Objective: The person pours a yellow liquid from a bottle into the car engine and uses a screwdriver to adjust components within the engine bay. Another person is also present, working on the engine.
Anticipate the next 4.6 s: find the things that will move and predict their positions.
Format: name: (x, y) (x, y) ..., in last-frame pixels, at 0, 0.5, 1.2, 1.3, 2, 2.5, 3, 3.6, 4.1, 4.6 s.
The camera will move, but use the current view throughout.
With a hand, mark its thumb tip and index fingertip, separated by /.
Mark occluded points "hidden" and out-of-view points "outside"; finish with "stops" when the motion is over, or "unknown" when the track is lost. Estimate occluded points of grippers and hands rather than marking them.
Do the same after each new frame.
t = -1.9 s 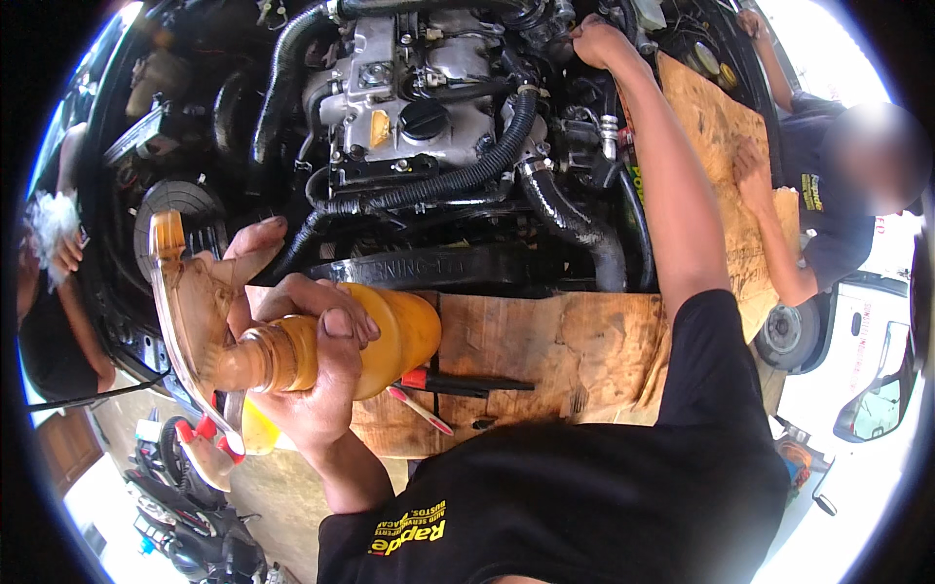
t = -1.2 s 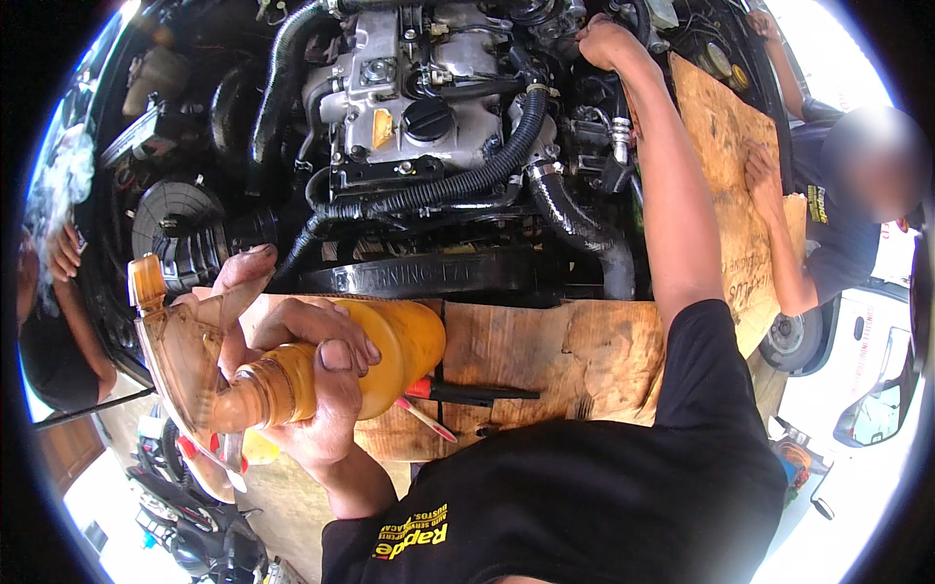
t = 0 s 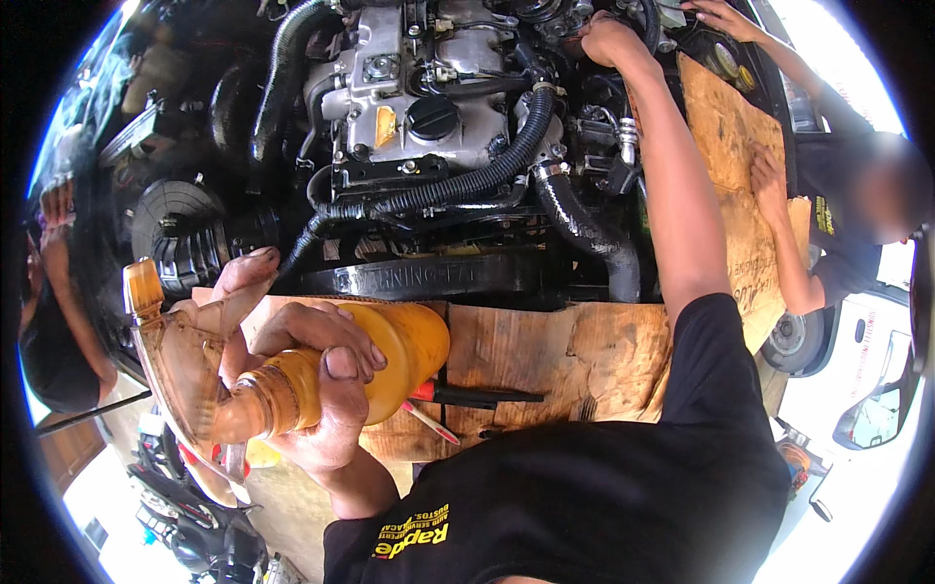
orange spray bottle: (321, 378) (325, 374) (324, 378) (322, 378) (325, 367) (325, 366) (330, 364) (328, 360) (332, 364) (346, 321)
orange hacksaw blade: hidden hidden hidden hidden hidden hidden hidden (726, 198) (685, 172) (673, 144)
left hand: (342, 346)/(219, 256) (343, 349)/(230, 252) (333, 351)/(233, 262) (335, 351)/(235, 260) (334, 334)/(232, 242) (327, 340)/(220, 246) (330, 338)/(227, 244) (324, 328)/(230, 232) (321, 316)/(237, 232) (322, 280)/(255, 209)
right hand: (585, 35)/(594, 23) (595, 36)/(595, 28) (588, 38)/(593, 33) (589, 39)/(595, 34) (595, 38)/(595, 40) (603, 44)/(602, 44) (593, 48)/(591, 49) (648, 136)/(648, 127) (610, 137)/(593, 127) (593, 116)/(603, 123)

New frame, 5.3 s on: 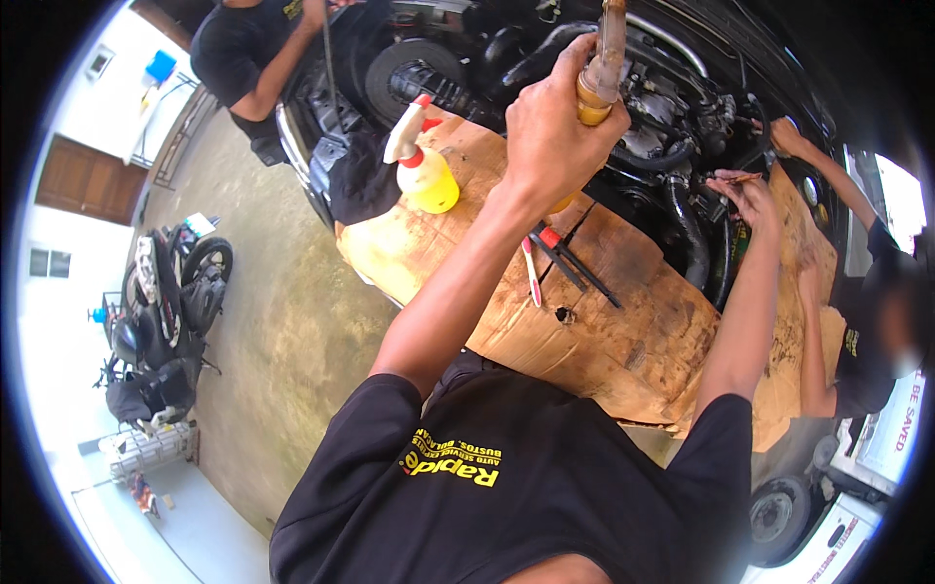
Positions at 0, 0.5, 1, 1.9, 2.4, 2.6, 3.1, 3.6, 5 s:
orange spray bottle: (587, 124) (549, 108) outside (366, 24) (368, 36) (375, 28) stops
orange hacksaw blade: (733, 178) (699, 176) (759, 204) (715, 209) (716, 206) (721, 208) (717, 189) (723, 190) (713, 187)
bunch of brushes (red-collared brush and toothbrush): (555, 255) (555, 255) (555, 255) (555, 255) (555, 255) (555, 255) (555, 255) (555, 255) (620, 77)
left hand: (613, 107)/(583, 41) (604, 23)/outside outside outside (384, 25)/(364, 11) (385, 36)/(359, 12) (357, 41)/(343, 39) (521, 247)/(554, 211) (615, 89)/(602, 77)
right hand: (719, 167)/(711, 171) (701, 169)/(708, 169) (727, 184)/(737, 188) (700, 200)/(700, 204) (700, 195)/(700, 199) (706, 192)/(708, 199) (707, 184)/(709, 195) (715, 181)/(713, 189) (701, 184)/(697, 185)

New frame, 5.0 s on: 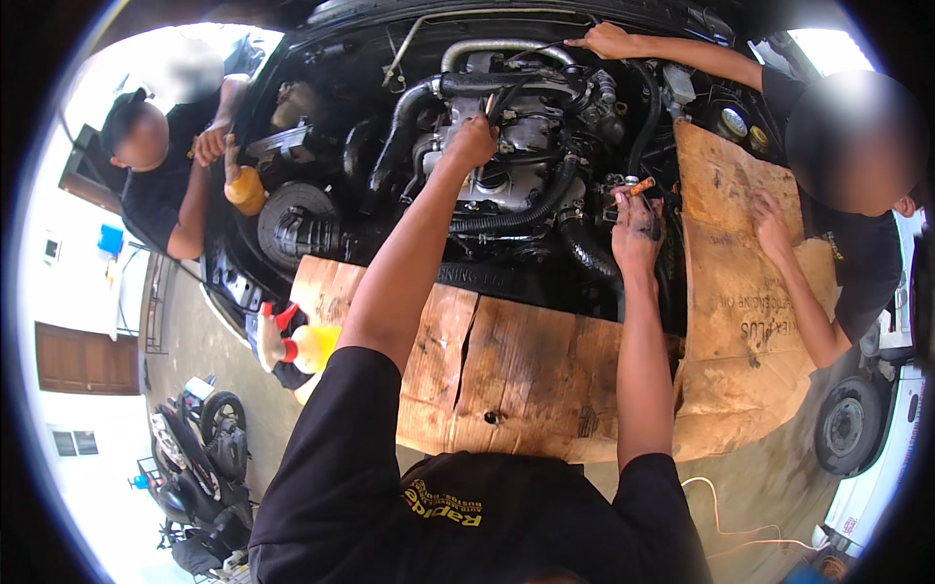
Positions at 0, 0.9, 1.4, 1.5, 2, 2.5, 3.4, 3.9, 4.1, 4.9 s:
orange hacksaw blade: (634, 188) (640, 193) (640, 147) (649, 143) (655, 141) (651, 138) (658, 135) (660, 162) (668, 164) (651, 141)
bunch of brushes (red-collared brush and toothbrush): (494, 114) (502, 141) (493, 148) stops
left hand: (494, 131)/(478, 124) (491, 141)/(484, 129) (583, 163)/(593, 154) (581, 169)/(592, 160) (615, 180)/(616, 177) (618, 180)/(621, 173) (611, 189)/(621, 179) (597, 160)/(606, 149) (587, 155)/(592, 147) (608, 192)/(612, 184)
right hand: (619, 194)/(618, 193) (631, 193)/(631, 193) (630, 152)/(633, 159) (632, 151)/(633, 160) (622, 168)/(624, 168) (628, 161)/(629, 163) (632, 162)/(637, 165) (619, 168)/(629, 174) (629, 172)/(632, 181) (625, 180)/(623, 173)

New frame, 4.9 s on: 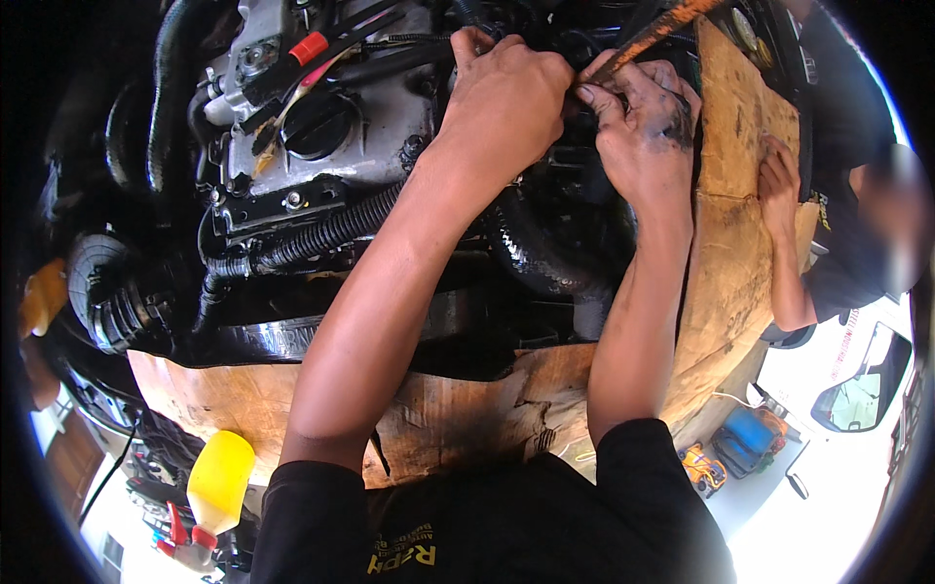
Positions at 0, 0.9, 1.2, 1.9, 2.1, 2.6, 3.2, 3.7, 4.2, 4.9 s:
orange hacksaw blade: (650, 35) (622, 42) (658, 42) (636, 38) (645, 38) (654, 40) (666, 46) (697, 72) (672, 76) (642, 111)
left hand: (548, 104)/(554, 89) (544, 104)/(547, 95) (547, 102)/(550, 91) (544, 113)/(547, 105) (539, 113)/(547, 104) (546, 117)/(552, 110) (545, 67)/(556, 60) (499, 43)/(507, 36) (506, 44)/(509, 32) (509, 52)/(512, 41)
right hand: (588, 91)/(583, 77) (589, 90)/(591, 77) (591, 92)/(595, 80) (589, 97)/(591, 83) (591, 89)/(596, 74) (588, 80)/(598, 72) (593, 75)/(610, 74) (588, 98)/(605, 105) (580, 101)/(593, 99) (583, 127)/(574, 83)

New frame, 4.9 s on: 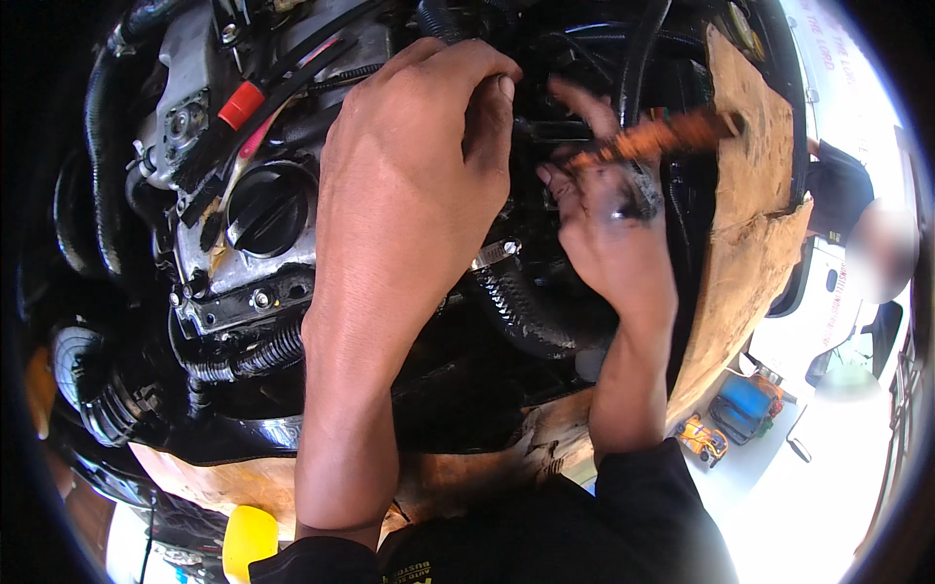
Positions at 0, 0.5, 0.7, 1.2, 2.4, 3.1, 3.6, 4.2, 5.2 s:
orange hacksaw blade: (650, 140) (704, 137) (701, 128) (718, 150) outside (186, 76) (230, 107) (246, 172) (246, 172)
slim black detailing brush: hidden hidden hidden hidden hidden (221, 152) (234, 156) (205, 167) (520, 35)
left hand: (496, 86)/(497, 67) (501, 88)/(500, 71) (510, 89)/(510, 69) (507, 90)/(505, 69) (634, 93)/(585, 95) (214, 191)/(203, 169) (171, 235)/(164, 184) unknown
right hand: (580, 159)/(570, 109) (621, 139)/(620, 137) (616, 126)/(618, 115) (600, 136)/(608, 139) (579, 153)/(583, 137) (468, 43)/(461, 11) (391, 74)/(389, 49) (389, 111)/(366, 79) (540, 131)/(532, 68)

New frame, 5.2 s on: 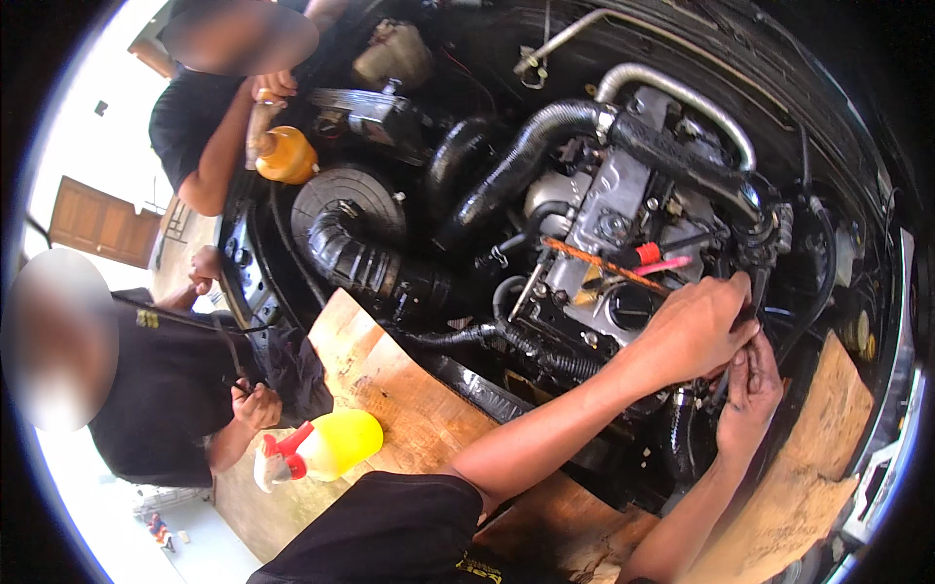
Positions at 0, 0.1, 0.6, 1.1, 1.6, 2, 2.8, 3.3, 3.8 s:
slim black detailing brush: (752, 307) (758, 303) (837, 405) outside (301, 507) hidden hidden (232, 300) (236, 98)
left hand: (747, 326)/(730, 304) (749, 328)/(737, 300) (814, 454)/(827, 417) (374, 575)/(375, 559) (253, 534)/(250, 526) (197, 479)/(196, 473) (157, 305)/(159, 299) (166, 210)/(170, 205) (223, 141)/(227, 141)
right hand: (737, 353)/(746, 323) (737, 351)/(749, 320) (788, 424)/(809, 380) outside (306, 512)/(298, 503) (381, 493)/(394, 485) (307, 473)/(313, 474) (227, 294)/(235, 300) (232, 101)/(236, 101)

